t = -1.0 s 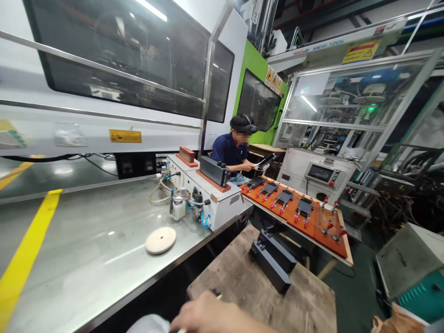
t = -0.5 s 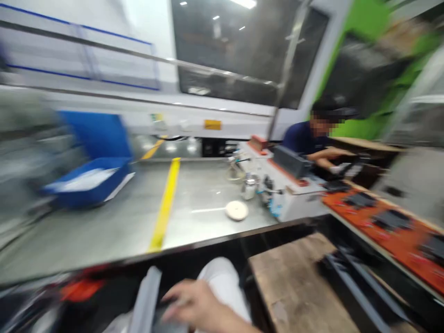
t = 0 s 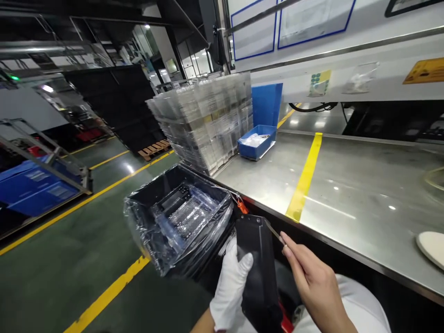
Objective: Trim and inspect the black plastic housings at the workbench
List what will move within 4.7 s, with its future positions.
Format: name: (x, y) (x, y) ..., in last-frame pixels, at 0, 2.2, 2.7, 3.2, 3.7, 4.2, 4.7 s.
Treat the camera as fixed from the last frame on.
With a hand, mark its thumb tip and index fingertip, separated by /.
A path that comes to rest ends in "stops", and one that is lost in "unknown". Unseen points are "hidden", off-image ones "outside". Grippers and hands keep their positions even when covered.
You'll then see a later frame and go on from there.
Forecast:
black plastic housing: (257, 268) (256, 269) (254, 263) (256, 256) (254, 253) stops
metal trimming knife: (277, 235) (274, 295) (298, 296) (305, 298) (315, 294) (344, 299) (345, 293)
left hand: (254, 252)/(251, 236) (251, 240)/(256, 247) (247, 233)/(257, 242) (251, 240)/(248, 237) (248, 235)/(246, 235) (246, 235)/(243, 236) (246, 236)/(243, 239)
right hand: (286, 252)/(280, 234) (276, 297)/(271, 303) (285, 303)/(279, 290) (291, 285)/(284, 285) (308, 283)/(297, 273) (290, 296)/(316, 296) (289, 288)/(316, 290)

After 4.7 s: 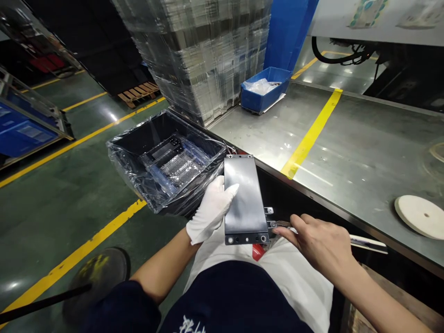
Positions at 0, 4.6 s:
black plastic housing: (244, 200) (223, 186)
metal trimming knife: (326, 235) (255, 226)
left hand: (239, 184)/(236, 187) (245, 195)/(232, 182)
right hand: (274, 229)/(298, 231) (272, 243)/(252, 228)

